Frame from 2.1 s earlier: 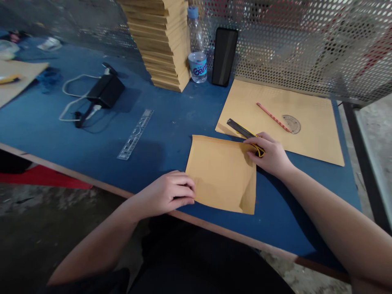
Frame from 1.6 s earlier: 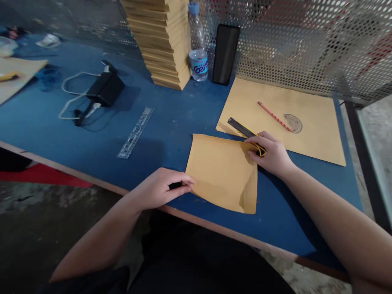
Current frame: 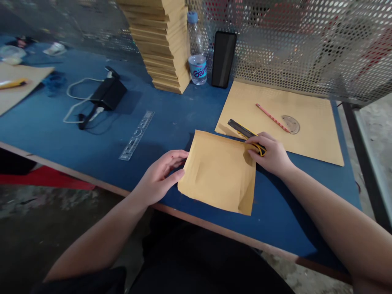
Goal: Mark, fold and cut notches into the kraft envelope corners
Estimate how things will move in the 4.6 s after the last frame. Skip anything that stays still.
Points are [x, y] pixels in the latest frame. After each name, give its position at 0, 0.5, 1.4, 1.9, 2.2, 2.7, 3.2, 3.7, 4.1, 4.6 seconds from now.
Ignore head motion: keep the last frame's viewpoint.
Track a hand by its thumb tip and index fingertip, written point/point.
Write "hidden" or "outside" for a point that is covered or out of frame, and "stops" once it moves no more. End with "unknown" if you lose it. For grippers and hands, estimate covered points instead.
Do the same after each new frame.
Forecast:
small kraft envelope: [220, 171] [224, 177] [228, 180] stops
left hand: [186, 169]/[189, 156] [183, 151]/[193, 151] [193, 150]/[203, 154] [196, 149]/[203, 155] [194, 146]/[201, 155] [195, 148]/[197, 155] [193, 148]/[201, 151] [196, 147]/[207, 146] [199, 143]/[206, 144] [198, 153]/[201, 140]

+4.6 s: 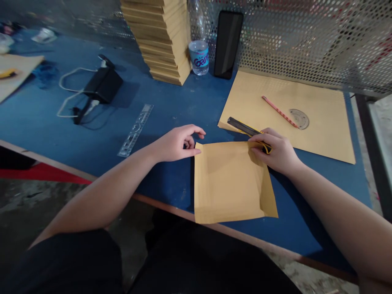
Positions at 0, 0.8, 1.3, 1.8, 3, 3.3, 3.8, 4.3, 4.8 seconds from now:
small kraft envelope: [233, 180] [230, 178] [230, 178] [229, 178] [216, 166] [216, 166] [215, 167] [216, 166] [220, 160]
yellow utility knife: [251, 132] [250, 133] [249, 133] [250, 132] [252, 133] [254, 132] [253, 131] [256, 130] [264, 127]
clear plastic stencil ruler: [136, 130] [136, 130] [136, 130] [136, 130] [136, 130] [136, 130] [144, 126] [151, 117] [257, 178]
left hand: [200, 149]/[204, 136] [196, 143]/[208, 134] [199, 144]/[212, 135] [202, 150]/[204, 137] [175, 179]/[175, 172] [140, 137]/[133, 132] [139, 130]/[133, 125] [160, 133]/[166, 134] [247, 203]/[252, 163]
right hand: [253, 148]/[248, 142] [253, 148]/[248, 142] [253, 148]/[248, 142] [253, 148]/[247, 142] [253, 149]/[250, 142] [255, 148]/[251, 141] [254, 149]/[251, 141] [258, 146]/[253, 140] [264, 143]/[260, 136]

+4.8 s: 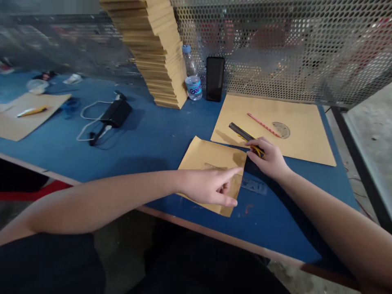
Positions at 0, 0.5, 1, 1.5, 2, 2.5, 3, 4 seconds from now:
small kraft envelope: [211, 168] [208, 169] [192, 160] [191, 158] [192, 155] stops
yellow utility knife: [247, 138] [248, 137] [233, 146] [252, 136] [251, 133] [252, 134] [240, 150] [248, 156]
clear plastic stencil ruler: [239, 180] [236, 170] [219, 167] [219, 169] [229, 170] [231, 170] [232, 171] [233, 175]
left hand: [235, 204]/[240, 170] [224, 214]/[231, 181] [194, 207]/[217, 186] [209, 178]/[218, 168] [221, 197]/[228, 174] [221, 197]/[227, 175] [221, 198]/[228, 177] [219, 201]/[228, 180]
right hand: [248, 151]/[245, 146] [244, 158]/[245, 146] [233, 165]/[231, 152] [249, 149]/[247, 137] [251, 144]/[249, 145] [255, 138]/[249, 138] [233, 157]/[244, 152] [242, 164]/[248, 161]

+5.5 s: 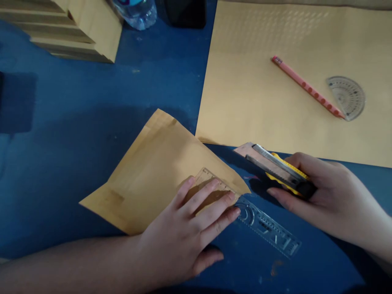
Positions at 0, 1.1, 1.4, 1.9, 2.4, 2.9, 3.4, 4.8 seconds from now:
yellow utility knife: [279, 171] [280, 168] [280, 168] [290, 158] [287, 159] [288, 169] [285, 170] [283, 170]
right hand: [271, 186]/[282, 181] [271, 185]/[285, 184] [271, 186]/[284, 184] [289, 189]/[301, 157] [290, 193]/[282, 191] [319, 192]/[278, 173] [309, 191]/[273, 175] [300, 188]/[270, 174]

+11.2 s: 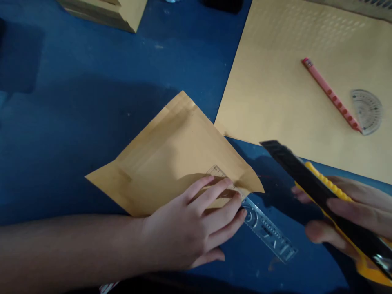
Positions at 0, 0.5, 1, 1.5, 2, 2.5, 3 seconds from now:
small kraft envelope: [176, 167] [177, 169] [180, 172] [178, 170] [181, 172] stops
yellow utility knife: [328, 200] [287, 179] [284, 172] [284, 172] [284, 172] [284, 173] [285, 176]
clear plastic stencil ruler: [252, 214] [254, 216] [253, 227] [255, 239] [256, 242] [252, 245] [255, 251]
left hand: [227, 252]/[245, 213] [231, 246]/[242, 199] [232, 247]/[244, 210] [230, 244]/[251, 225] [228, 241]/[251, 228] [228, 243]/[213, 194] [223, 212]/[229, 177]
right hand: [312, 227]/[324, 211] [259, 198]/[272, 176] [263, 185]/[271, 168] [264, 184]/[271, 168] [266, 184]/[272, 166] [266, 186]/[271, 169] [266, 186]/[272, 170]

